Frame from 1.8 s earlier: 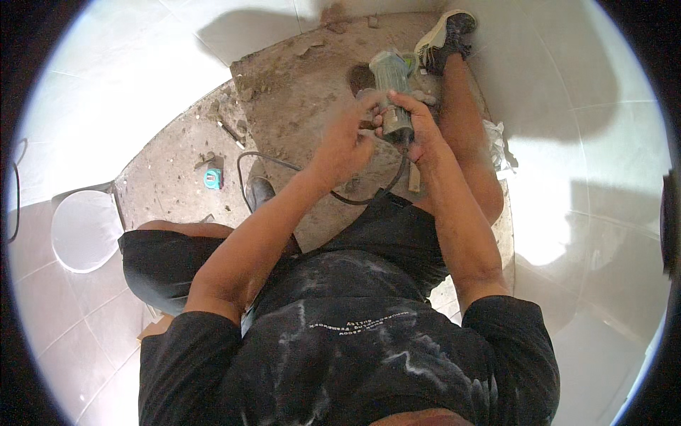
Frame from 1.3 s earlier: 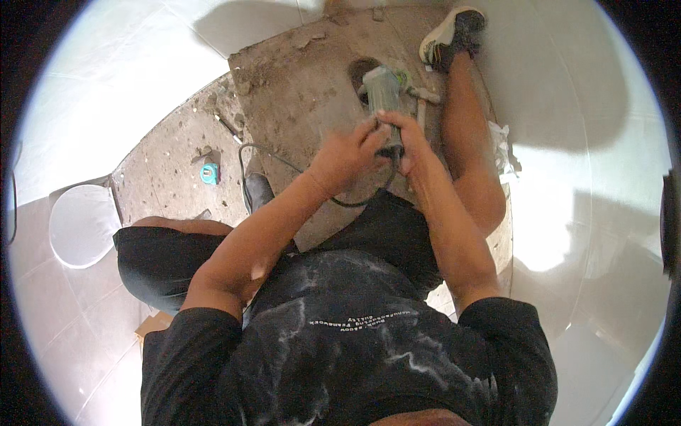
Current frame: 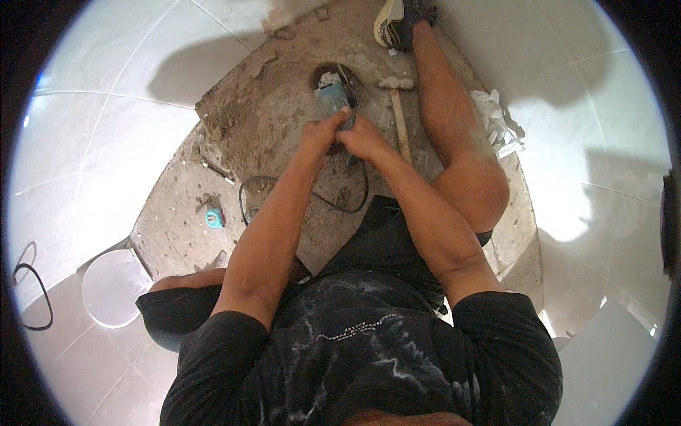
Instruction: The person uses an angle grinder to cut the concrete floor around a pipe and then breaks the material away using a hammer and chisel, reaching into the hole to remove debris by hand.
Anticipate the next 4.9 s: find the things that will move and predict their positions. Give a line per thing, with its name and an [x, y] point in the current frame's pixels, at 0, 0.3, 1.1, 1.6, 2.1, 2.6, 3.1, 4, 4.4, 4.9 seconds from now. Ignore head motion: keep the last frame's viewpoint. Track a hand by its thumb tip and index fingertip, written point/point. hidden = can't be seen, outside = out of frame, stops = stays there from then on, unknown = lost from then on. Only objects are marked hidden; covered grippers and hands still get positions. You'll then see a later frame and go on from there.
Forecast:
blue-grey angle grinder with green disc: [335, 106] [335, 104] [332, 101] [337, 99] [341, 99] [373, 90] [360, 94] stops
left hand: [345, 112]/[334, 129] [347, 111]/[333, 129] [345, 110]/[336, 126] [350, 107]/[338, 122] [355, 107]/[346, 122] [369, 96]/[386, 114] [378, 99]/[379, 116] [373, 103]/[375, 119] [376, 102]/[379, 118] [378, 101]/[382, 115]
right hand: [335, 136]/[346, 127] [334, 133]/[350, 122] [330, 132]/[345, 120] [341, 128]/[356, 124] [338, 129]/[352, 119] [377, 123]/[367, 124] [377, 120]/[384, 105] [368, 120]/[374, 105] [370, 120]/[378, 105] [373, 118]/[383, 102]

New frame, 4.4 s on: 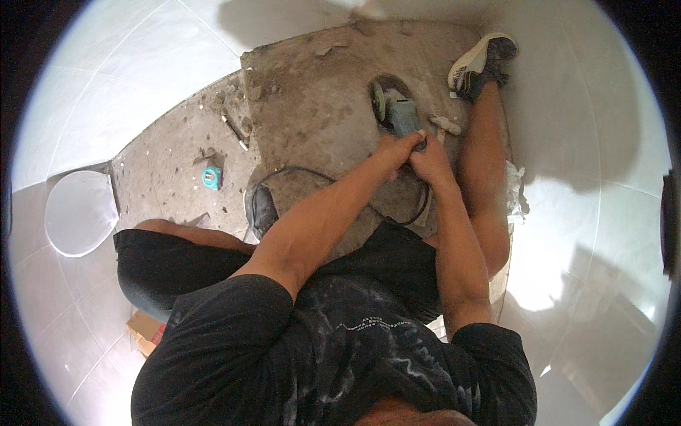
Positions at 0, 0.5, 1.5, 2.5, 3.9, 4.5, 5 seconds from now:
left hand: [421, 133]/[412, 145] [421, 132]/[415, 144] [424, 120]/[422, 136] [416, 111]/[423, 129] [417, 113]/[419, 131] [423, 117]/[425, 132] [413, 118]/[417, 132]
right hand: [412, 148]/[421, 136] [414, 146]/[425, 135] [418, 136]/[430, 120] [406, 128]/[424, 112] [400, 130]/[426, 106] [414, 131]/[427, 119] [390, 131]/[409, 121]

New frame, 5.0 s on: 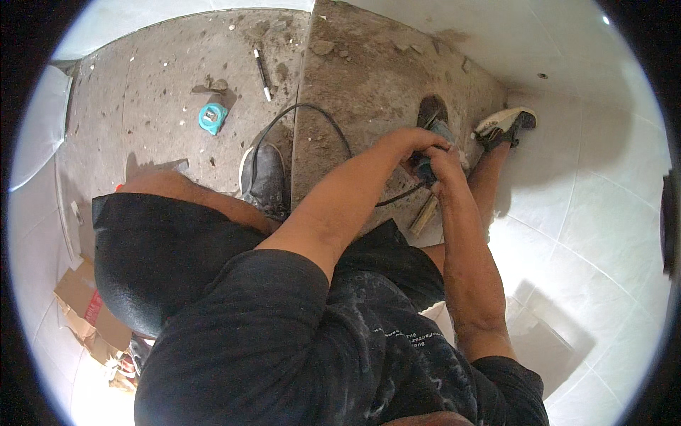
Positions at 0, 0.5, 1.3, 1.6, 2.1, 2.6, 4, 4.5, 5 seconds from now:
blue-grey angle grinder with green disc: [437, 133] [438, 133] [437, 129] [434, 129] [434, 125] [482, 160] [471, 142] [467, 133] [463, 129]
left hand: [450, 147]/[439, 155] [446, 144]/[434, 153] [442, 136]/[433, 149] [440, 132]/[434, 147] [438, 135]/[433, 151] [483, 168]/[475, 175] [434, 220]/[471, 176] [421, 202]/[453, 166] [423, 214]/[465, 183]
right hand: [429, 149]/[441, 145] [424, 150]/[449, 141] [420, 145]/[445, 135] [418, 145]/[436, 133] [419, 146]/[443, 131] [471, 183]/[468, 171] [471, 177]/[445, 150] [470, 169]/[439, 135] [474, 169]/[441, 133]

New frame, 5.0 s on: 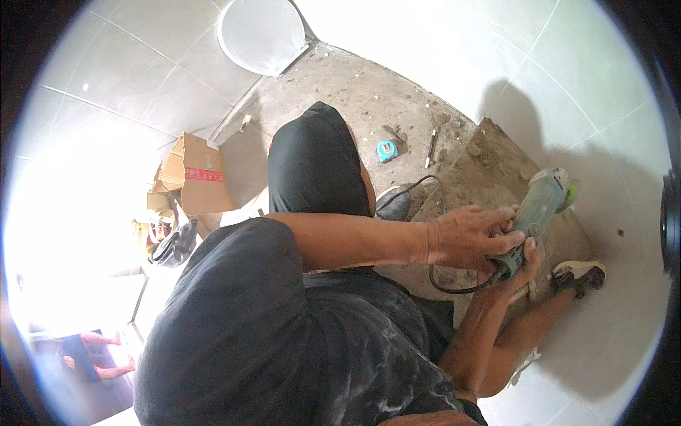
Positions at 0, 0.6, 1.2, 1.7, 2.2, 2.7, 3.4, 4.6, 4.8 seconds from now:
blue-grey angle grinder with green disc: [533, 218] [454, 125] [380, 91] [355, 112] [356, 111] [364, 104] [408, 127] stops
wooden-handled hammer: [519, 295] [519, 295] [519, 295] [519, 295] [507, 301] [504, 304] [493, 304] [520, 292] [521, 286]
chisel with red hand guard: hidden hidden [307, 142] [307, 142] [307, 142] [307, 142] hidden [555, 216] [552, 227]
left hand: [485, 264]/[520, 238] [405, 134]/[387, 146] [370, 127]/[362, 128] [339, 129]/[317, 122] [346, 125]/[326, 120] [350, 138]/[335, 124] [297, 141]/[303, 149] [552, 218]/[548, 210] [543, 236]/[549, 226]
right hand: [530, 241]/[518, 218] [431, 166]/[454, 151] [446, 192]/[464, 173] [519, 301]/[534, 299] [495, 302]/[506, 307] [498, 296]/[511, 296] [493, 300]/[498, 306] [504, 296]/[501, 298] [505, 297]/[501, 299]

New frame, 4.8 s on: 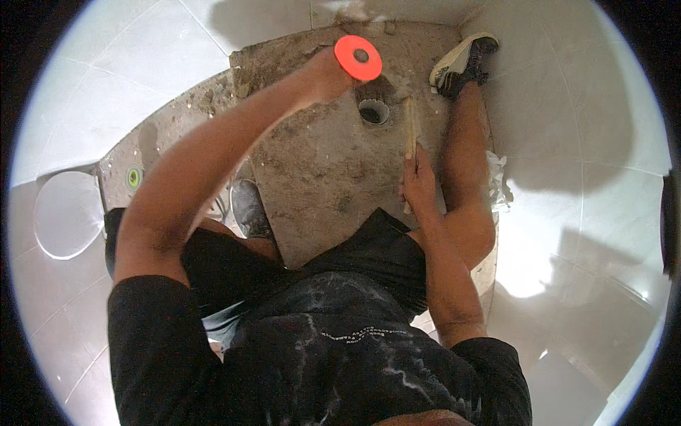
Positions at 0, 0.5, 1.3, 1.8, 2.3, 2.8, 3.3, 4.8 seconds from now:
wooden-handled hammer: [411, 133] [407, 103] [398, 95] [412, 94] [410, 82] [435, 78] [436, 94] [403, 100]
chisel with red hand guard: [351, 66] [171, 90] [138, 114] [141, 105] [147, 69] [142, 75] [137, 78] [135, 67]
left hand: [371, 76]/[369, 61] [197, 15]/outside [128, 45]/[129, 49] [140, 42]/[138, 44] [149, 37]/[154, 31] [157, 40]/[160, 40] [153, 43]/[157, 43] [141, 36]/[150, 36]
right hand: [412, 154]/[413, 157] [413, 128]/[426, 125] [410, 112]/[423, 111] [424, 121]/[431, 128] [407, 108]/[404, 115] [415, 105]/[406, 112] [409, 123]/[399, 134] [404, 122]/[415, 128]

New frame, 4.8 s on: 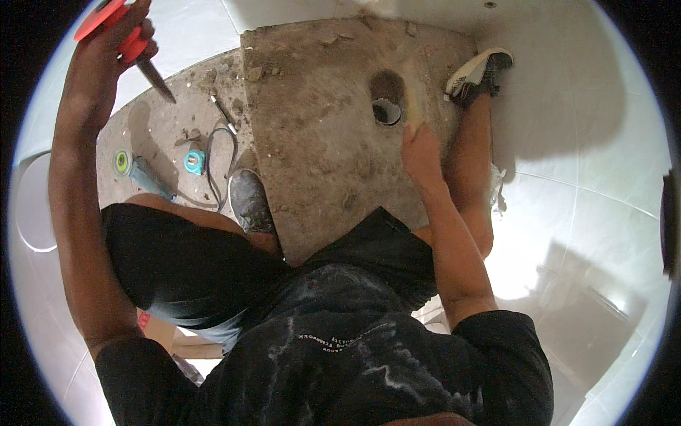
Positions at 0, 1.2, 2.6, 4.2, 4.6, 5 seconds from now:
wooden-handled hammer: [414, 101] [424, 71] [424, 59] [431, 145] stops
chisel with red hand guard: [130, 47] [138, 65] [144, 82] [157, 48] [177, 35] [190, 30]
left hand: [143, 9]/[152, 10] outside outside [164, 21]/[164, 22] [186, 9]/[184, 7] [210, 12]/[199, 18]
right hand: [411, 122]/[420, 128] [419, 104]/[428, 111] [420, 101]/[434, 102] [419, 132]/[428, 119] [372, 120]/[371, 119] [376, 123]/[375, 120]

